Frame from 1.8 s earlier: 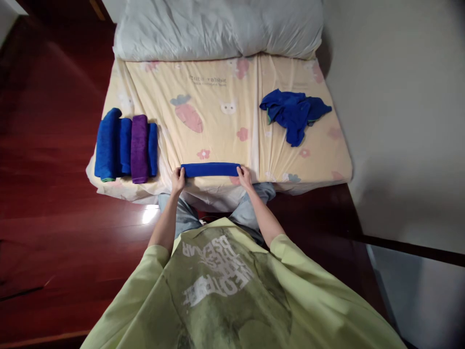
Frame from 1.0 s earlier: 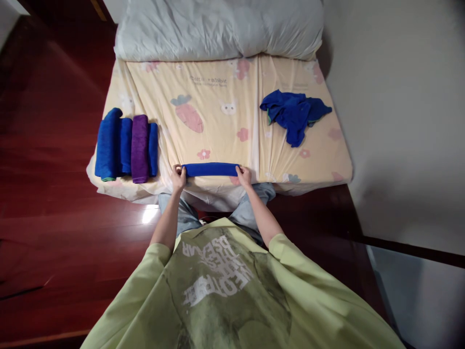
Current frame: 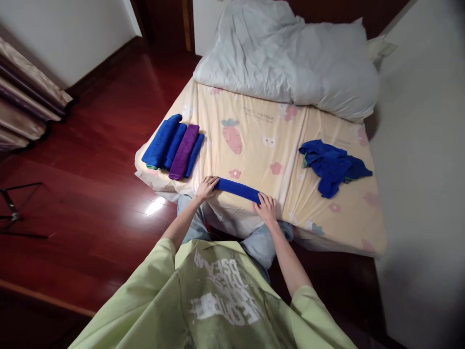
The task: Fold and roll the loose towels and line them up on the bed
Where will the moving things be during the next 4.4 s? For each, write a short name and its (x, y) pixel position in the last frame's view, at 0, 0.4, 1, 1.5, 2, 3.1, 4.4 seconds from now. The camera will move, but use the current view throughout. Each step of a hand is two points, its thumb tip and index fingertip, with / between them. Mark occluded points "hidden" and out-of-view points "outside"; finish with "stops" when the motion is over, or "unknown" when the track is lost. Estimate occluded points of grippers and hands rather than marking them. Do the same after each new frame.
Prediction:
rolled blue towel: (238, 190) (239, 189) (188, 152) (175, 141) (190, 139) stops
blue towel with white tag: (331, 173) (331, 173) (331, 173) (331, 173) (331, 173) (324, 183) (262, 202)
left hand: (216, 190)/(220, 179) (214, 186)/(220, 182) (173, 177)/(179, 170) (170, 168)/(174, 158) (198, 215)/(204, 217) (233, 214)/(233, 214) (229, 200)/(227, 198)
right hand: (257, 203)/(257, 194) (264, 197)/(258, 189) (206, 130)/(200, 130) (206, 150)/(203, 138) (310, 193)/(314, 188) (315, 196)/(309, 192) (310, 220)/(308, 221)

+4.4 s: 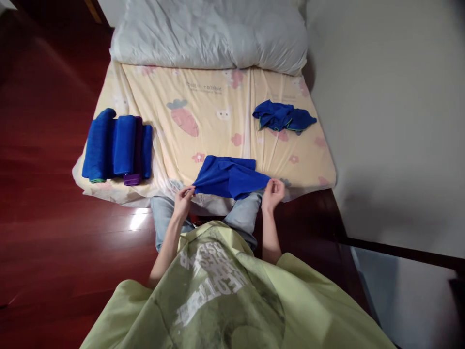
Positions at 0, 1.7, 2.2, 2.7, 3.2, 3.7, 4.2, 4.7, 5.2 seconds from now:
blue towel with white tag: (230, 178) (217, 177) (235, 164) (237, 145) (237, 160) (233, 160) (223, 152) stops
left hand: (195, 189)/(194, 187) (107, 139)/(110, 142) (132, 119)/(130, 120) (107, 99)/(111, 104) (126, 109)/(129, 117) (104, 115)/(107, 132) (153, 109)/(150, 110) (170, 168)/(167, 165) (168, 168)/(167, 168)
right hand: (271, 180)/(271, 181) (327, 177)/(330, 179) (337, 153)/(340, 158) (366, 145)/(361, 152) (346, 147)/(343, 150) (358, 155)/(352, 159) (300, 130)/(300, 128) (280, 171)/(281, 173) (276, 178)/(280, 176)

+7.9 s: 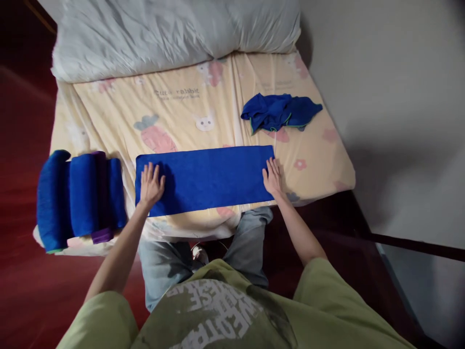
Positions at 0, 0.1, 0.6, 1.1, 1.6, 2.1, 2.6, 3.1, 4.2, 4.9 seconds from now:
left hand: (163, 177)/(157, 166) (166, 191)/(161, 177) (154, 222)/(140, 209) (166, 260)/(165, 245) (181, 271)/(187, 264) (182, 271)/(186, 264) (193, 249)/(196, 247) (205, 154)/(206, 150) (208, 146)/(207, 152) (204, 133)/(200, 141)
right hand: (264, 169)/(266, 159) (266, 181)/(268, 169) (254, 199)/(256, 185) (255, 209)/(258, 199) (219, 220)/(218, 219) (215, 209)/(214, 210) (215, 207)/(214, 204) (216, 205)/(213, 203) (214, 204)/(214, 204) (227, 207)/(224, 210)

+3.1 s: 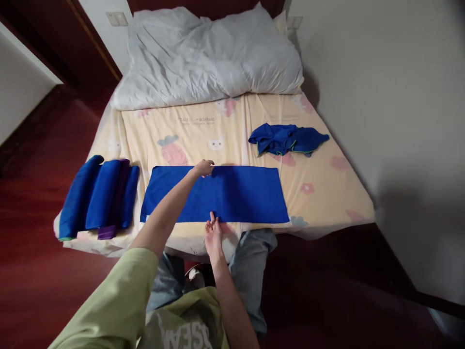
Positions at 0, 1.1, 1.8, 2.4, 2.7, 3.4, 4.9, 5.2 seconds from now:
blue towel with white tag: (216, 194) (217, 195) (215, 190) (196, 162) (163, 157) (154, 180) (196, 201) (197, 205)
left hand: (213, 169)/(214, 166) (216, 163)/(215, 169) (212, 149)/(208, 155) (85, 92)/(100, 117) outside/(15, 102) outside (170, 233)/(168, 233) (166, 242)/(164, 245)
right hand: (216, 219)/(214, 216) (215, 218)/(215, 217) (224, 217)/(222, 221) (268, 155)/(274, 176) (241, 91)/(244, 135) (236, 146)/(250, 157) (227, 229)/(230, 228) (233, 230)/(235, 233)

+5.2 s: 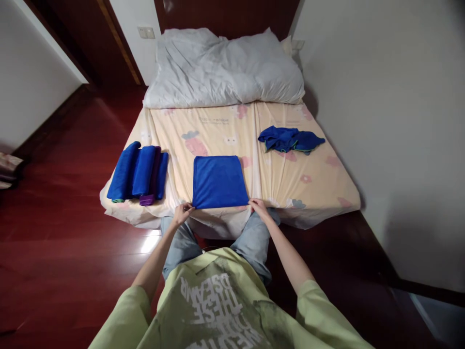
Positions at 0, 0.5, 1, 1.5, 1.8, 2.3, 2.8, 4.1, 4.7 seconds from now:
blue towel with white tag: (219, 181) (219, 180) (219, 182) (219, 181) (219, 182) (218, 181) (219, 180) (219, 173) (219, 170)
left hand: (195, 207)/(193, 210) (191, 184)/(192, 186) (200, 159)/(202, 158) (197, 158)/(199, 157) (195, 156)/(196, 156) (196, 157)/(197, 156) (200, 157)/(197, 155) (215, 160)/(212, 153) (219, 175)/(220, 166)
right hand: (248, 201)/(249, 205) (248, 183)/(247, 182) (236, 158)/(233, 154) (235, 158)/(231, 159) (235, 156)/(233, 156) (235, 156)/(234, 156) (234, 154)/(236, 155) (223, 159)/(223, 152) (221, 173)/(220, 164)

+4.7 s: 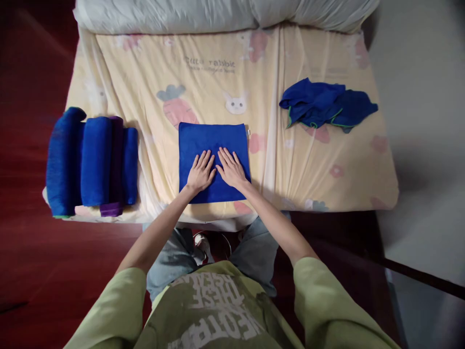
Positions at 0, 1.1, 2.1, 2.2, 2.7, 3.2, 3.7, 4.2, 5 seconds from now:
blue towel with white tag: (214, 162) (214, 172) (212, 187) (212, 188) (213, 182) (212, 185) (212, 184) stops
left hand: (215, 170)/(216, 155) (182, 214)/(190, 202) (170, 220)/(181, 208) (171, 218)/(180, 207) (173, 212)/(178, 203) (168, 209)/(172, 203) (169, 205)/(172, 204) stops
right hand: (217, 167)/(215, 150) (247, 209)/(238, 199) (247, 216)/(238, 207) (248, 217)/(239, 208) (251, 215)/(244, 205) (250, 208)/(246, 202) (251, 202)/(246, 197) stops

